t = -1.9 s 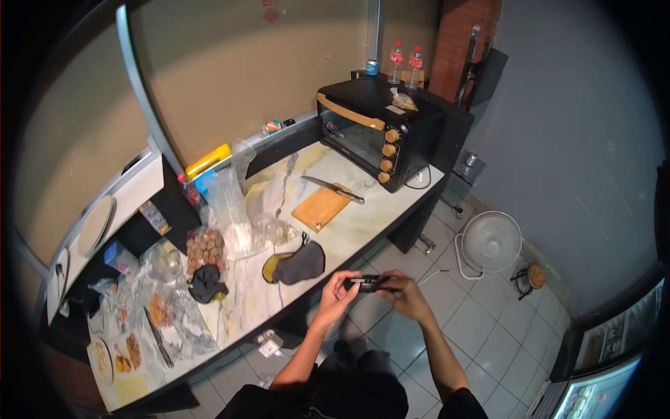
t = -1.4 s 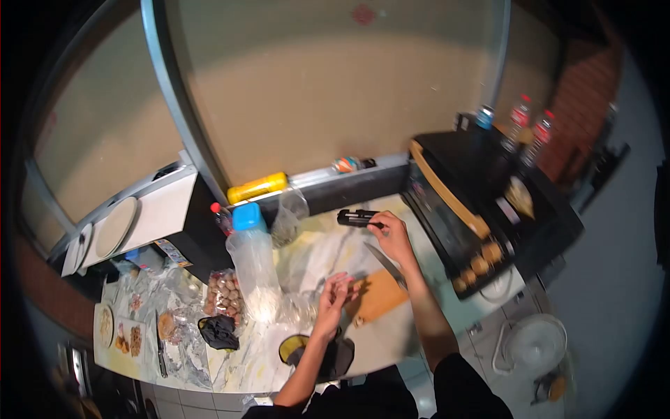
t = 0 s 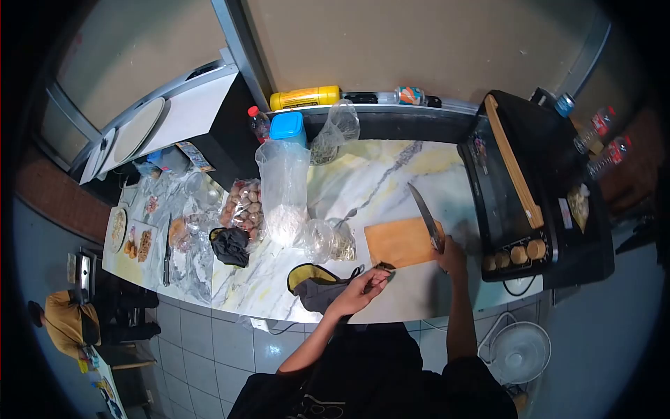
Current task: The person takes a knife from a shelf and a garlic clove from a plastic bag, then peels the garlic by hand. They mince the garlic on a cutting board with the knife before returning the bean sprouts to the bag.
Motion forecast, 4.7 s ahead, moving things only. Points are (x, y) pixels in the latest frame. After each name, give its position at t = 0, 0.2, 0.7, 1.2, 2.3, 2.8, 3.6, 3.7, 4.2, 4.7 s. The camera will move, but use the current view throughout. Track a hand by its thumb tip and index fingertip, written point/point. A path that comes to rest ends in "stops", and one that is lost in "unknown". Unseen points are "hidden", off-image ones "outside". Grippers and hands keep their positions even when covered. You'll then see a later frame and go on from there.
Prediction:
kitchen knife: (428, 220) (429, 221) (415, 228) (417, 216) (421, 215) (422, 207) stops
small clear bag of bean sprouts: (331, 241) (331, 241) (331, 241) (331, 241) (370, 229) (357, 233) (344, 248) (341, 244) (354, 240) (354, 243)
left hand: (384, 284)/(389, 274) (384, 297)/(385, 286) (396, 263)/(397, 243) (401, 252)/(400, 234) (369, 256)/(371, 238) (352, 243)/(345, 229) (324, 246)/(326, 243) (316, 247)/(320, 242) (331, 246)/(331, 234) (330, 240)/(333, 233)
right hand: (433, 248)/(443, 241) (433, 248)/(442, 239) (427, 257)/(433, 247) (423, 246)/(430, 251) (425, 244)/(433, 252) (428, 232)/(434, 230) (358, 241)/(343, 230) (358, 241)/(343, 221) (377, 250)/(366, 245) (369, 247)/(362, 228)

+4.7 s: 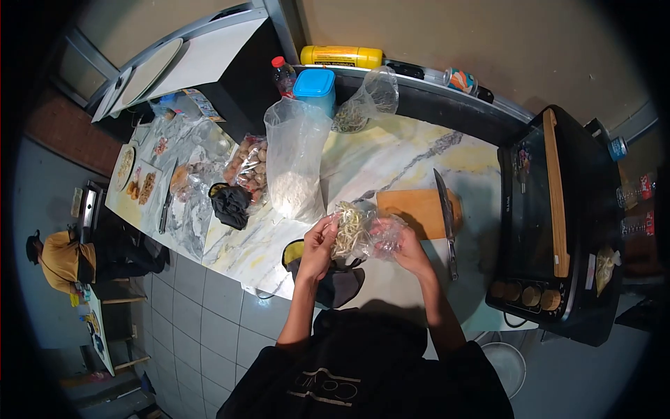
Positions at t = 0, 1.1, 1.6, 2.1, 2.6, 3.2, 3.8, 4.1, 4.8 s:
small clear bag of bean sprouts: (363, 231) (364, 233) (361, 226) (367, 220) (362, 198) stops
small bunch of bean sprouts: hidden hidden hidden (406, 221) (426, 219) (418, 217) stops
left hand: (336, 224)/(342, 215) (341, 228)/(341, 216) (336, 219)/(339, 211) (336, 214)/(338, 205) (336, 198)/(335, 189) (398, 235)/(398, 221) (419, 223)/(417, 209) (414, 223)/(414, 214) (414, 224)/(415, 217)
right hand: (378, 241)/(375, 218) (373, 235)/(372, 228) (380, 224)/(377, 218) (407, 219)/(404, 215) (433, 212)/(431, 213) (419, 213)/(422, 214) (434, 229)/(437, 227) (442, 235)/(447, 233) (447, 249)/(455, 244)

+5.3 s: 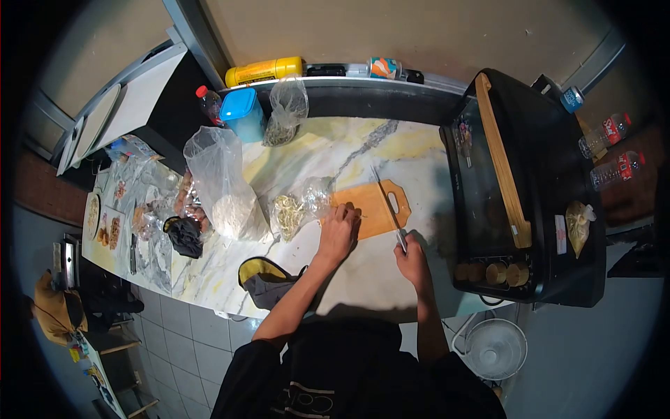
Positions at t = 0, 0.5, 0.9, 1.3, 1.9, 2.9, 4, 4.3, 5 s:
kitchen knife: (392, 209) (371, 210) (371, 207) (372, 205) (369, 204) (383, 203) (396, 204) stops
right hand: (399, 242)/(404, 242) (375, 242)/(382, 242) (373, 240)/(380, 240) (373, 240)/(380, 241) (372, 241)/(380, 238) (385, 237)/(390, 239) stops

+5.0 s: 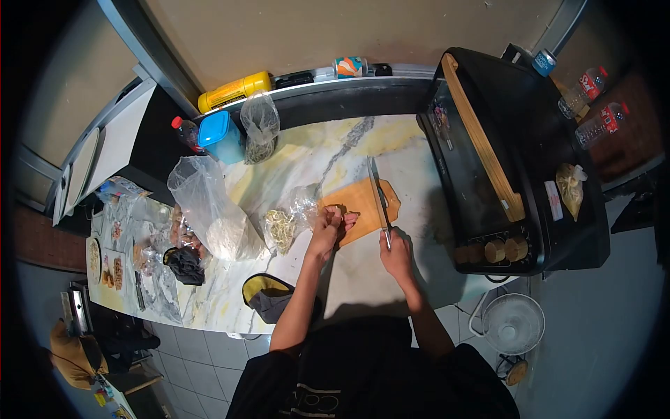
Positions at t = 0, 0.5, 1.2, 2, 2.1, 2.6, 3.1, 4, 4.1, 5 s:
kitchen knife: (381, 200) (382, 200) (382, 200) (376, 204) (377, 204) (371, 206) (363, 203) (368, 209) (366, 210) (357, 219)
small bunch of bean sprouts: (343, 214) (343, 219) (335, 222) (347, 221) (354, 219) (357, 219) (357, 219) (334, 217) (335, 217) (342, 215)
left hand: (340, 209)/(344, 210) (339, 208)/(339, 208) (335, 226)/(334, 226) (353, 222)/(352, 219) (358, 219)/(357, 216) (359, 220)/(357, 215) (356, 221)/(357, 216) (333, 228)/(329, 218) (336, 224)/(331, 216) (340, 212)/(337, 209)
right hand: (381, 231)/(385, 235) (382, 229)/(386, 235) (381, 230)/(386, 234) (378, 235)/(382, 241) (378, 234)/(383, 241) (378, 233)/(382, 237) (372, 234)/(380, 237) (374, 237)/(379, 242) (373, 237)/(378, 242) (367, 248)/(374, 252)

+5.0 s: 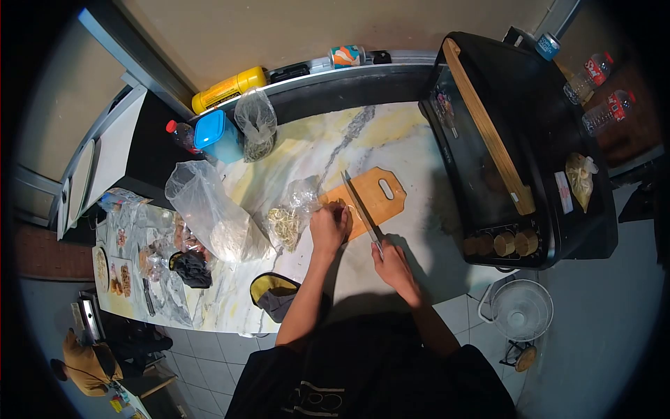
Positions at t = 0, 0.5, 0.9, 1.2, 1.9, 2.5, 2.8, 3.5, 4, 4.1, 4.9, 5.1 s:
kitchen knife: (362, 213) (371, 210) (369, 205) (368, 204) (373, 202) (372, 204) (372, 206) (379, 205) (372, 203) (370, 205) (374, 205) (370, 210)
small bunch of bean sprouts: (347, 209) (351, 209) (356, 207) (355, 206) (355, 206) (349, 208) (353, 205) (359, 200) (355, 202) (356, 202) (352, 208) (346, 213)
left hand: (345, 207)/(342, 204) (348, 205)/(344, 203) (355, 204)/(349, 202) (354, 203)/(349, 203) (353, 203)/(350, 203) (339, 212)/(341, 204) (349, 210)/(354, 201) (359, 201)/(357, 195) (352, 205)/(354, 196) (352, 205)/(354, 196) (352, 212)/(351, 207) (348, 220)/(345, 213)

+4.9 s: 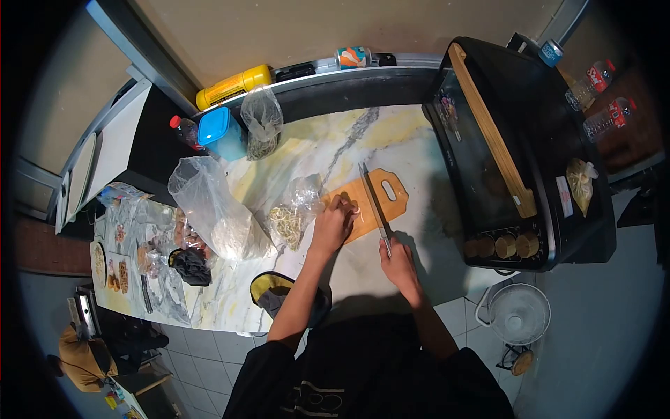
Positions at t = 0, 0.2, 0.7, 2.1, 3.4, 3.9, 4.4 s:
kitchen knife: (377, 206) (372, 210) (360, 211) (372, 210) (364, 207) (373, 210) (369, 210)
left hand: (355, 212)/(354, 207) (351, 220)/(348, 213) (342, 216)/(339, 201) (347, 203)/(347, 197) (354, 207)/(353, 203) stops
right hand: (381, 239)/(386, 244) (378, 241)/(383, 246) (364, 244)/(369, 248) (375, 240)/(382, 247) (369, 241)/(376, 244) (376, 241)/(383, 246) (374, 242)/(380, 248)

